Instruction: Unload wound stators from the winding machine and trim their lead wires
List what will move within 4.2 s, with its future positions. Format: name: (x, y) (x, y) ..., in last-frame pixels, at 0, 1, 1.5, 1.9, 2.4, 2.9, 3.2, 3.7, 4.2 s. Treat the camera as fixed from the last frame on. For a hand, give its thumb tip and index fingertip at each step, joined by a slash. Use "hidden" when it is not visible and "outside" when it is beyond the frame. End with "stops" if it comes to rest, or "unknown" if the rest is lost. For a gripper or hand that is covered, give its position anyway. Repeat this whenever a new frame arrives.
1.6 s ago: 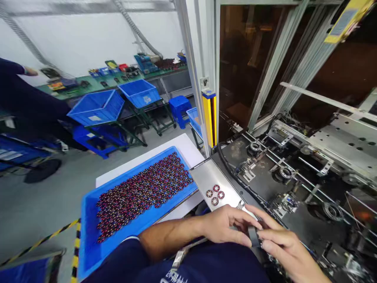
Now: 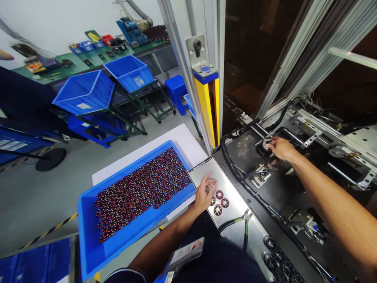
dark unwound stator core: hidden (271, 253) (264, 264) outside outside outside (310, 183) (302, 179) (301, 178)
left hand: (214, 186)/(210, 175) (243, 242)/(248, 226) (258, 274)/(263, 271) outside outside outside/(284, 282) (255, 255)/(258, 237) (252, 251)/(254, 240) (251, 251)/(253, 239)
right hand: (262, 145)/(265, 144) (287, 155)/(279, 138) outside outside outside outside (312, 185)/(309, 187) (300, 181)/(300, 178) (296, 178)/(296, 175)

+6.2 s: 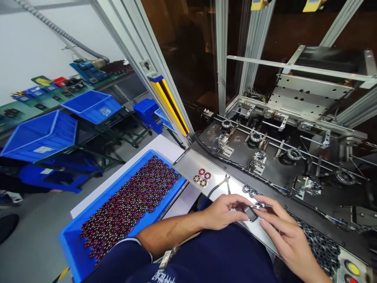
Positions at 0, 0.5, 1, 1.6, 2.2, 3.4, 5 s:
dark unwound stator core: (251, 213) (258, 218) (293, 154) (292, 155) (292, 155) (295, 154) (295, 154)
dark unwound stator core: hidden (248, 188) (248, 188) (247, 187) (243, 183) (263, 208) (344, 177)
left hand: (252, 221)/(254, 208) (255, 228)/(260, 206) (240, 198)/(246, 191) (246, 194)/(245, 191) (241, 188)/(243, 184) (261, 211)/(255, 194) (193, 168)/(189, 164)
right hand: (259, 223)/(251, 213) (268, 222)/(258, 230) (294, 155)/(294, 154) (293, 157)/(292, 156) (291, 158)/(290, 156) (261, 213)/(257, 197) (342, 181)/(340, 178)

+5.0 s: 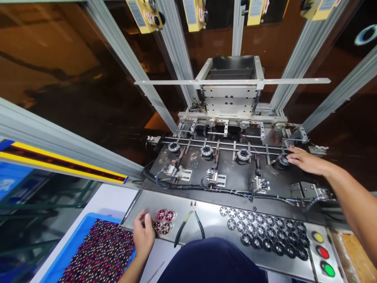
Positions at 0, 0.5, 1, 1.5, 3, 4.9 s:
dark unwound stator core: (285, 160) (284, 159) (273, 166) (248, 184) hidden (285, 160)
left hand: (148, 215)/(145, 210) (149, 216)/(146, 211) (150, 215)/(148, 211) (192, 227)/(188, 205) (138, 221)/(130, 216) (143, 222)/(136, 218)

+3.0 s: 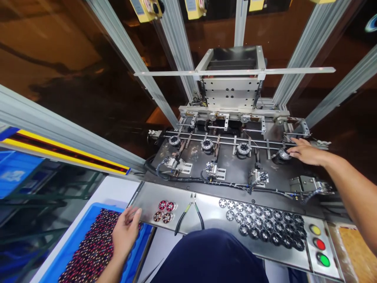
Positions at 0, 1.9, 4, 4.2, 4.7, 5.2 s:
left hand: (140, 210)/(133, 206) (145, 212)/(138, 208) (145, 213)/(138, 209) (144, 214)/(138, 210) (147, 213)/(143, 211) (150, 208)/(149, 207)

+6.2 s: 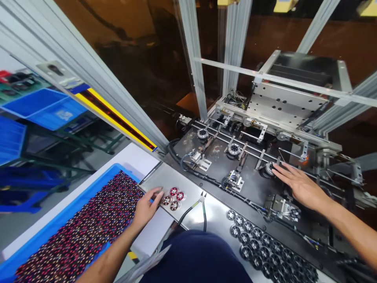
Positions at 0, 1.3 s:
left hand: (163, 193)/(162, 189) (173, 152)/(175, 144)
right hand: (297, 184)/(273, 170) (248, 157)/(231, 148)

